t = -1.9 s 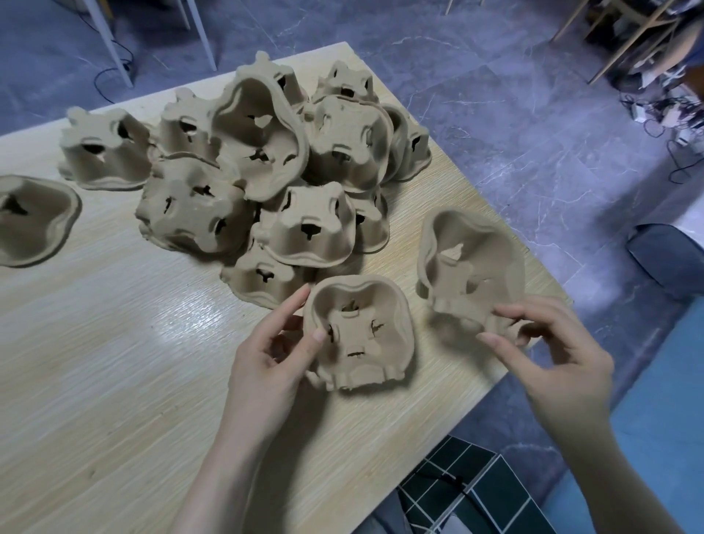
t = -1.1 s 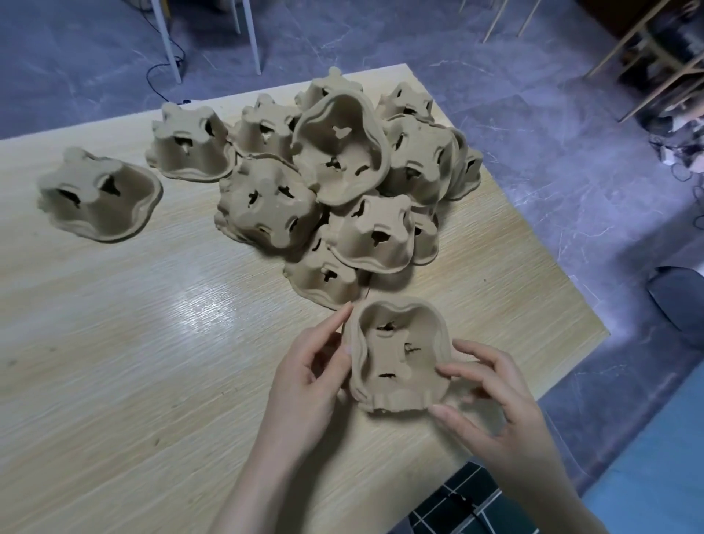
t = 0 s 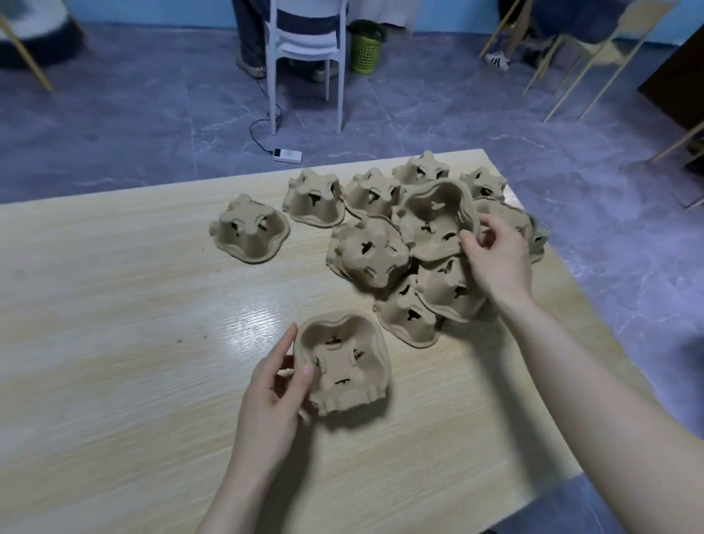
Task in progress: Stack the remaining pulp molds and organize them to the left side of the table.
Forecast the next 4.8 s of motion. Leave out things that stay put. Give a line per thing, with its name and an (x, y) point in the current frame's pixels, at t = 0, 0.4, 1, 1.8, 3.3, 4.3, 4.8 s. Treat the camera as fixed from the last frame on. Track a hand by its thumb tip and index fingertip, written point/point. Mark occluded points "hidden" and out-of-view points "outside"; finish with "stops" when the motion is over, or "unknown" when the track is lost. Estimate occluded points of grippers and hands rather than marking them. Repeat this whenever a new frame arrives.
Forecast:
stack of pulp molds: (342, 361) (342, 363) (323, 371) (340, 369) (348, 348) (352, 347) (375, 350)
brown pulp mold: (437, 219) (411, 273) (351, 365) hidden hidden hidden hidden
brown pulp mold: (371, 251) (371, 251) (371, 251) (371, 251) (387, 261) hidden hidden
left hand: (310, 364)/(298, 325) (313, 369)/(293, 319) (303, 364)/(293, 329) (309, 375)/(283, 334) (318, 351)/(299, 312) (326, 358)/(305, 320) (349, 360)/(328, 322)
right hand: (463, 231)/(466, 218) (440, 255)/(436, 238) (380, 342)/(369, 304) (386, 331)/(376, 307) (426, 276)/(425, 269) (452, 304)/(443, 277) (453, 284)/(455, 245)

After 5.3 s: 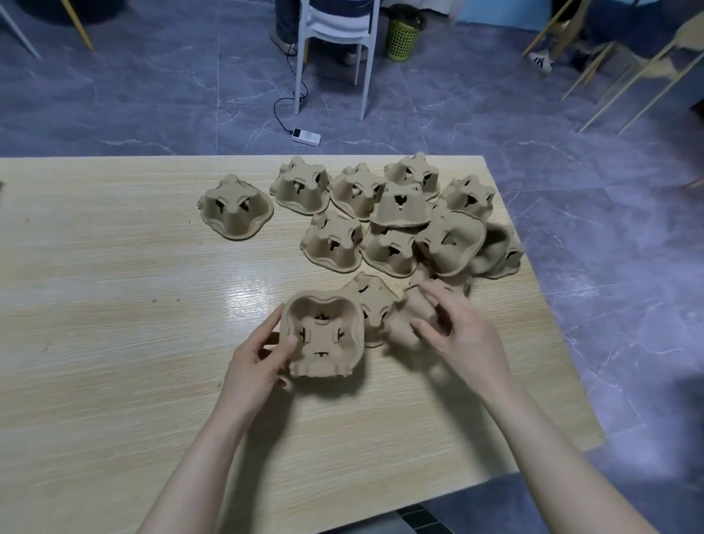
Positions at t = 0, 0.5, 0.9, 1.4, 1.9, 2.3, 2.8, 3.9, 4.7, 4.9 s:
stack of pulp molds: (322, 336) (323, 335) (322, 334) (315, 334) (322, 336) (318, 334) (297, 329) (310, 331) (311, 330) (321, 332)
brown pulp mold: (418, 316) (414, 336) (426, 358) (372, 323) (317, 335) hidden hidden hidden hidden hidden
brown pulp mold: (372, 304) (372, 304) (372, 304) (372, 304) (372, 304) (372, 304) (359, 304) (379, 330) (395, 301) (395, 273)
left hand: (296, 334)/(286, 300) (297, 332)/(285, 297) (295, 335)/(287, 299) (296, 332)/(287, 301) (270, 315)/(291, 302) (290, 337)/(276, 301) (270, 336)/(254, 302) (285, 339)/(269, 303) (285, 339)/(270, 303) (294, 339)/(280, 303)
right hand: (411, 321)/(418, 282) (420, 340)/(418, 289) (434, 351)/(454, 340) (400, 370)/(402, 359) (365, 375)/(349, 359) (373, 335)/(378, 301) (360, 319)/(376, 259) (390, 337)/(417, 272) (400, 325)/(404, 322) (412, 321)/(415, 315)

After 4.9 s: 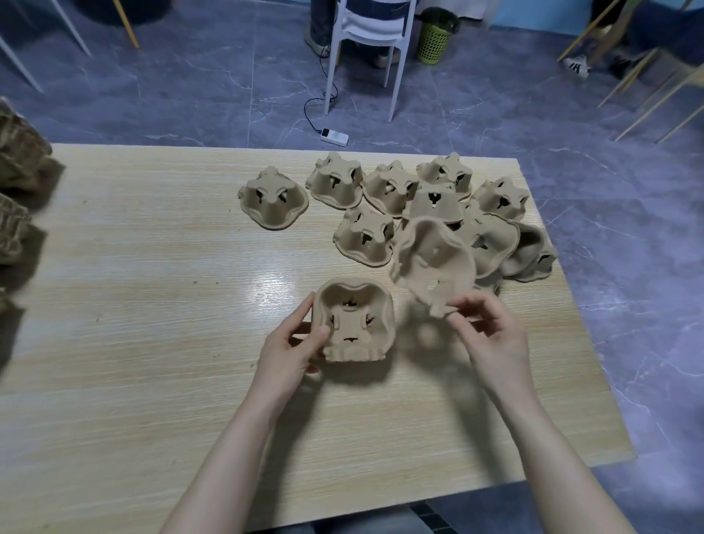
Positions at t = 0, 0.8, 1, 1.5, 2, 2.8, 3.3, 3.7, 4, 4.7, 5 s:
stack of pulp molds: (353, 320) (359, 322) (358, 323) (358, 323) (357, 325) (356, 327) (342, 331) (362, 329) (358, 325) stops
brown pulp mold: (486, 242) (486, 242) (483, 245) (486, 241) (439, 309) (444, 328) (390, 308) (367, 326) hidden hidden hidden
brown pulp mold: (487, 283) (487, 283) (487, 283) (487, 283) (487, 283) (487, 283) (487, 283) (487, 283) (487, 283) (477, 291) (481, 317)
left hand: (327, 326)/(315, 290) (333, 323)/(321, 291) (333, 326)/(321, 292) (334, 326)/(321, 292) (330, 329)/(320, 295) (332, 332)/(319, 297) (330, 329)/(321, 296) (319, 314)/(324, 294) (333, 325)/(320, 296) stops
right hand: (445, 315)/(449, 308) (443, 304)/(439, 279) (499, 230)/(517, 210) (517, 241)/(515, 228) (473, 330)/(462, 327) (452, 354)/(450, 326) (413, 335)/(411, 299) (397, 336)/(388, 303) (419, 306)/(417, 283) (468, 309)/(495, 253) (468, 325)/(484, 281)

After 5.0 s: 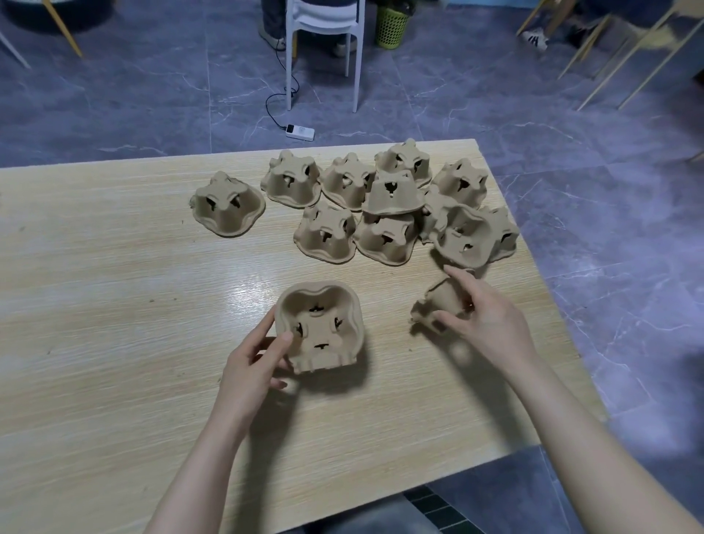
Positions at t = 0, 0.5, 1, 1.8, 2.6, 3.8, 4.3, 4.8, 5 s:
stack of pulp molds: (319, 326) (320, 327) (306, 333) (321, 327) (281, 328) (266, 327) (287, 325) stops
brown pulp mold: (442, 304) (434, 288) (346, 301) (317, 325) hidden hidden hidden hidden hidden
brown pulp mold: (326, 232) (326, 232) (326, 232) (326, 232) (320, 232) (327, 267) (313, 254) (294, 320) (290, 320)
left hand: (291, 332)/(279, 302) (291, 332)/(278, 301) (291, 330)/(279, 299) (288, 328)/(277, 314) (253, 332)/(238, 305) (237, 328)/(226, 301) (258, 327)/(247, 298) (231, 322)/(245, 300) (236, 324)/(245, 301)
right hand: (433, 313)/(445, 266) (432, 318)/(447, 303) (383, 341)/(372, 308) (357, 328)/(345, 297) (322, 236)/(326, 198) (334, 246)/(331, 225) (359, 263)/(349, 254) (334, 312)/(320, 298) (333, 315)/(318, 302)

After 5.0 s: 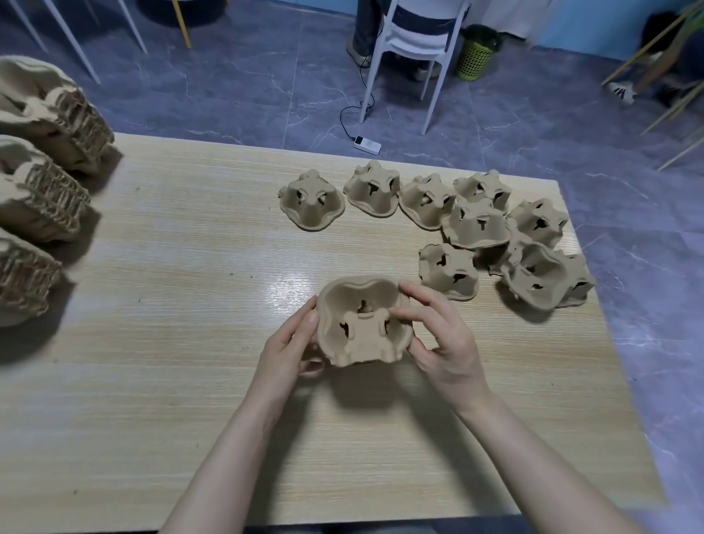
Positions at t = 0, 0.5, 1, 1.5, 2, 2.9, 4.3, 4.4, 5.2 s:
stack of pulp molds: (362, 323) (359, 321) (359, 320) (358, 320) (360, 321) (356, 323) (360, 312) (365, 305) (471, 299)
brown pulp mold: (448, 271) (448, 271) (450, 272) (443, 308) (447, 316) (423, 281) hidden hidden hidden
left hand: (317, 312)/(323, 293) (340, 325)/(324, 293) (339, 323)/(324, 292) (330, 324)/(323, 292) (338, 322)/(326, 292) (334, 323)/(325, 290) (334, 316)/(323, 280) (339, 308)/(328, 274) (454, 300)/(434, 266)
right hand: (405, 325)/(396, 308) (434, 315)/(419, 290) (448, 279)/(451, 254) (435, 310)/(457, 295) (439, 335)/(460, 320) (451, 318)/(440, 311) (384, 336)/(390, 310) (387, 329)/(396, 306) (500, 317)/(499, 296)

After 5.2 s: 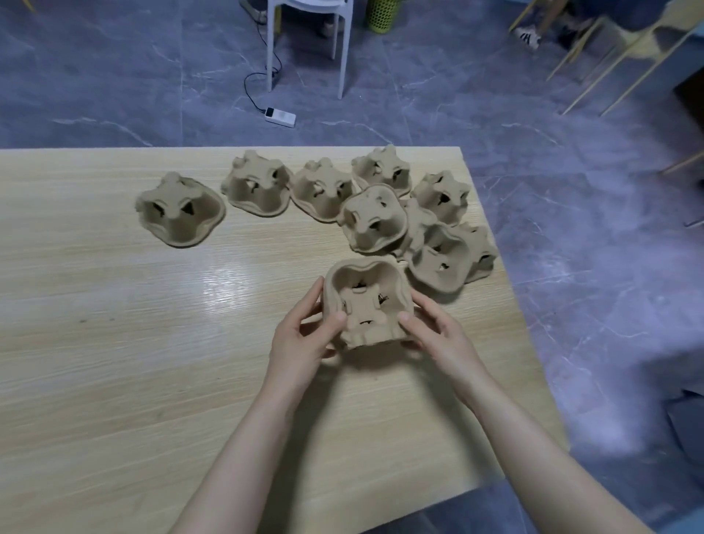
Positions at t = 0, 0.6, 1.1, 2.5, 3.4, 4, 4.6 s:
brown pulp mold: (441, 258) (442, 256) (442, 248) (383, 311) hidden hidden hidden
brown pulp mold: (479, 253) (479, 253) (479, 253) (479, 253) (479, 253) (463, 253) (467, 261)
left hand: (345, 311)/(323, 273) (348, 315)/(329, 279) (347, 319)/(330, 283) (338, 318)/(338, 339) (337, 319)/(334, 343) (342, 320)/(325, 280) (343, 306)/(327, 275)
right hand: (400, 317)/(399, 291) (446, 273)/(465, 261) (472, 259)/(476, 240) (413, 318)/(413, 298) (404, 301)/(405, 281) (467, 244)/(477, 230) (456, 281)/(499, 230)

